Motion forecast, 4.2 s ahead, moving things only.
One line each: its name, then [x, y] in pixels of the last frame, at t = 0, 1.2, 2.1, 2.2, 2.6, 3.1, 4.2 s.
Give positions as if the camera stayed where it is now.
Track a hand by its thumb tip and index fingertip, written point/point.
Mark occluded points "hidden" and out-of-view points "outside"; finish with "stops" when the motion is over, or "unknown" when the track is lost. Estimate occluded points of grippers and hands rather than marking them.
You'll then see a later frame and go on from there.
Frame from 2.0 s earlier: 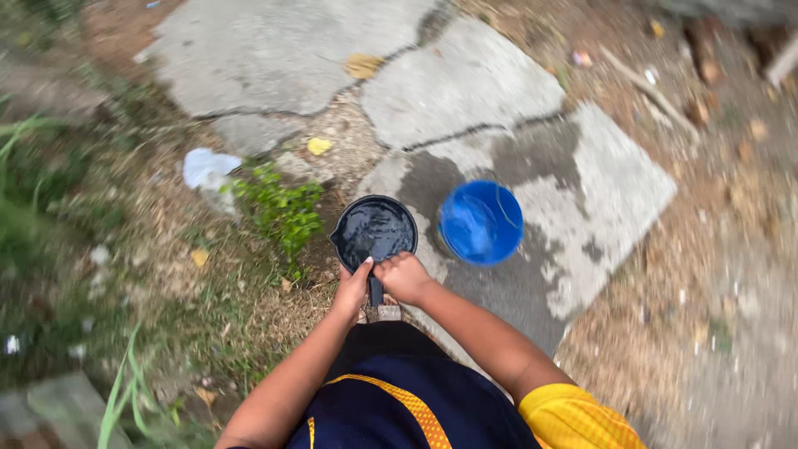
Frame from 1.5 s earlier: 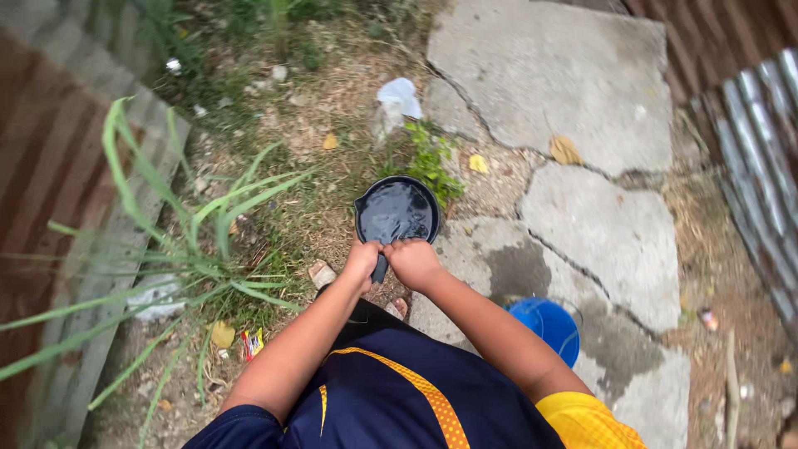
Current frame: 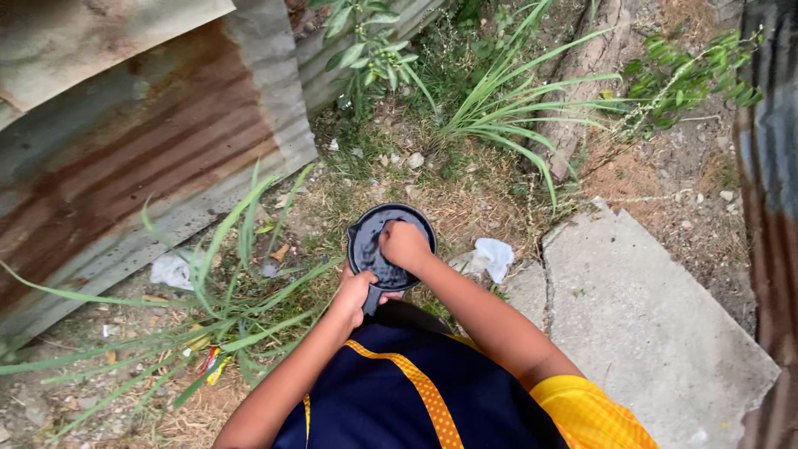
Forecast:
black plastic water dipper: [389, 247] [444, 86] [461, 64] [454, 64] [467, 64] [490, 61] [497, 47]
left hand: [374, 275]/[368, 250] [428, 108]/[413, 83] [464, 90]/[436, 80] [458, 93]/[430, 83] [471, 94]/[441, 80] [493, 85]/[463, 70] [495, 76]/[460, 56]
right hand: [384, 234]/[390, 236] [523, 24]/[511, 30] [503, 5]/[494, 19] [508, 8]/[495, 27] [495, 13]/[484, 25] [486, 31]/[483, 40] [470, 59]/[467, 65]

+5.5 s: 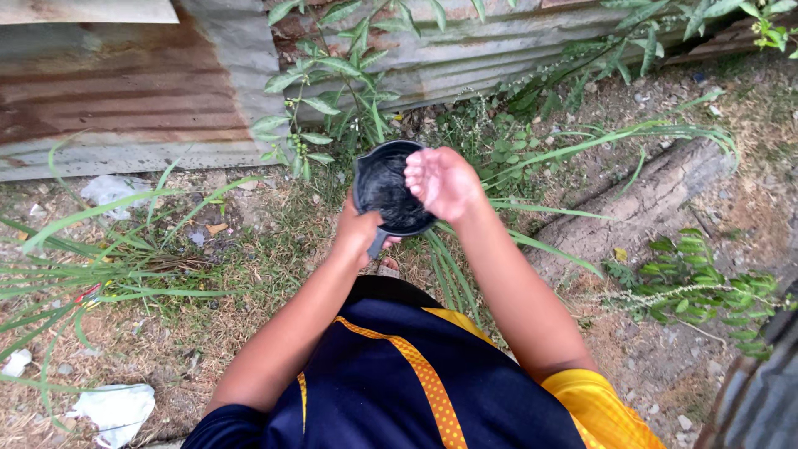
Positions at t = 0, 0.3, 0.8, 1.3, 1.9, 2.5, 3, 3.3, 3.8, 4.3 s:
black plastic water dipper: [394, 190] [350, 192] [388, 191] [395, 198] [373, 201] [397, 211] [375, 199] [374, 197] [402, 194] [398, 202]
left hand: [378, 220]/[362, 181] [337, 224]/[322, 193] [368, 223]/[354, 185] [375, 227]/[359, 182] [355, 221]/[333, 192] [375, 233]/[354, 193] [362, 229]/[336, 192] [363, 229]/[338, 191] [384, 225]/[359, 180] [385, 231]/[361, 191]
right hand: [425, 152]/[413, 160] [444, 174]/[426, 183] [433, 169]/[418, 171] [436, 167]/[423, 170] [454, 173]/[442, 170] [415, 199]/[401, 198] [460, 172]/[445, 164] [460, 181]/[444, 179] [423, 185]/[408, 184] [438, 171]/[421, 161]

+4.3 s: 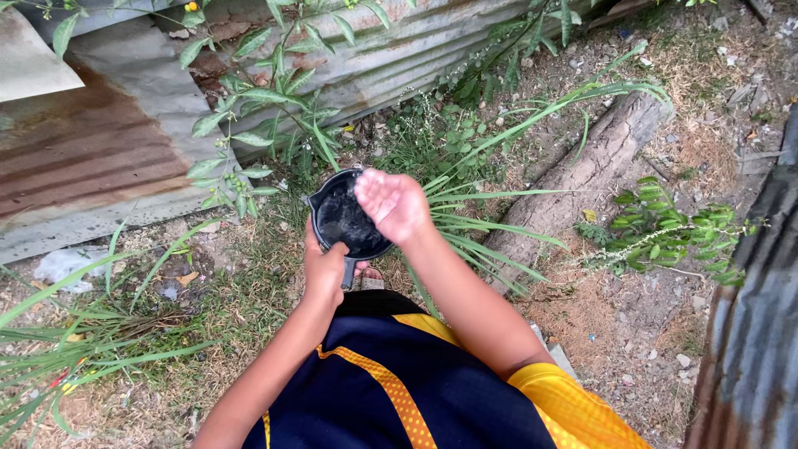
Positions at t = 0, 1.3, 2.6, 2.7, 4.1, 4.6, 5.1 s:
black plastic water dipper: [353, 216] [366, 208] [370, 208] [364, 209] [356, 213] [335, 210] [361, 210]
left hand: [345, 248]/[314, 213] [357, 243]/[319, 206] [360, 240]/[324, 201] [356, 242]/[320, 206] [350, 245]/[311, 212] [335, 244]/[289, 218] [357, 244]/[317, 203]
right hand: [386, 177]/[367, 171] [374, 197]/[359, 200] [375, 197]/[366, 199] [378, 186]/[362, 187] [390, 173]/[367, 174] [418, 167]/[404, 168] [370, 196]/[362, 201]

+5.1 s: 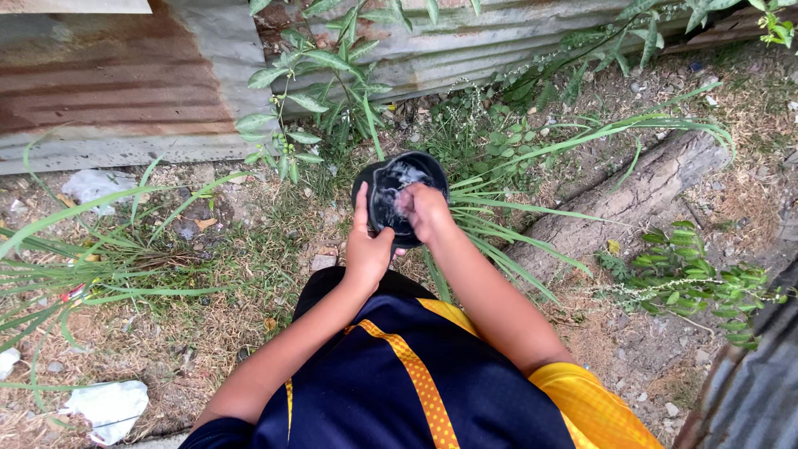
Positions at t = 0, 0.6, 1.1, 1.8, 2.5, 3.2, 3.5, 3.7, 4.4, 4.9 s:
black plastic water dipper: [403, 198] [361, 188] [398, 193] [382, 189] [399, 187] [382, 186] [386, 184] [398, 183] [383, 182] [356, 174]
left hand: [391, 231]/[360, 181] [359, 220]/[315, 195] [383, 221]/[351, 181] [370, 220]/[337, 184] [384, 221]/[354, 177] [375, 219]/[334, 184] [378, 220]/[338, 182] [387, 216]/[351, 175] [377, 213]/[337, 183] [357, 214]/[307, 190]
right hand: [408, 183]/[399, 186] [451, 175]/[435, 171] [419, 171]/[410, 167] [459, 158]/[434, 158] [422, 164]/[410, 164] [457, 157]/[433, 163] [460, 157]/[446, 156] [440, 160]/[422, 161] [436, 144]/[416, 147] [432, 159]/[419, 155]

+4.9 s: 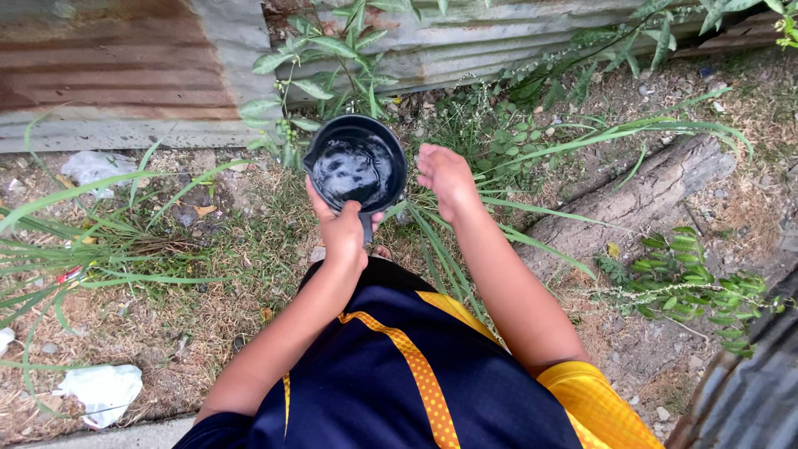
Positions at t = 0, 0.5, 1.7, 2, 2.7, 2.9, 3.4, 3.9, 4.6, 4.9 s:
black plastic water dipper: [357, 165] [412, 180] [413, 184] [408, 187] [378, 179] [390, 187] [392, 192] [376, 183] [399, 191] [360, 175]
left hand: [357, 205]/[306, 180] [393, 216]/[365, 166] [386, 209]/[363, 170] [388, 212]/[360, 175] [369, 216]/[326, 179] [377, 219]/[340, 181] [377, 225]/[343, 183] [367, 217]/[325, 178] [380, 207]/[356, 177] [355, 208]/[309, 178]
right hand: [434, 153]/[421, 149] [404, 169]/[388, 176] [409, 170]/[403, 174] [413, 171]/[402, 171] [459, 159]/[447, 152] [419, 165]/[404, 168] [421, 159]/[408, 157] [449, 156]/[438, 152] [427, 159]/[412, 161] [446, 152]/[434, 156]

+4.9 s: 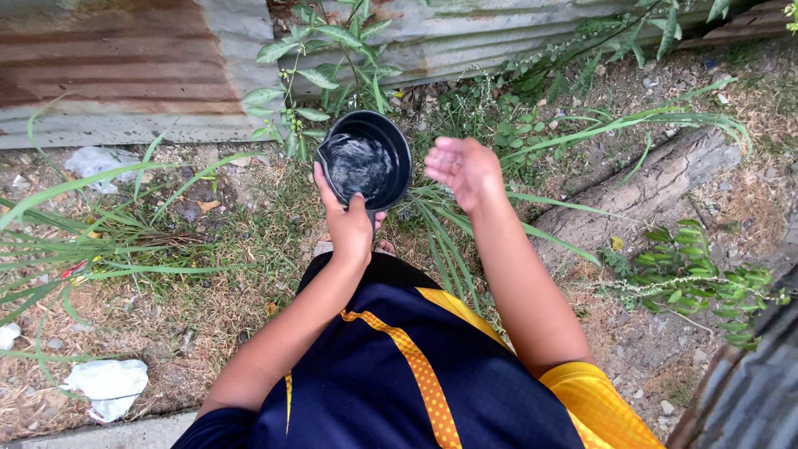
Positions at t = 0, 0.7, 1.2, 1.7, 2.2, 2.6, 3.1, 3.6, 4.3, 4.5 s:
black plastic water dipper: [365, 162] [405, 176] [402, 179] [390, 169] [420, 173] [398, 176] [395, 168] [424, 175] [408, 179] [408, 173]
left hand: [361, 195]/[314, 165] [389, 208]/[360, 158] [383, 209]/[351, 165] [378, 201]/[341, 161] [402, 203]/[382, 150] [382, 206]/[349, 161] [382, 199]/[343, 158] [405, 194]/[385, 152] [382, 207]/[358, 163] [383, 206]/[356, 156]
right hand: [451, 139]/[439, 144] [425, 157]/[410, 160] [453, 124]/[431, 125] [456, 128]/[433, 127] [418, 159]/[400, 169] [456, 131]/[433, 139] [461, 135]/[449, 130] [417, 162]/[402, 170] [467, 143]/[456, 148] [454, 141]/[445, 139]

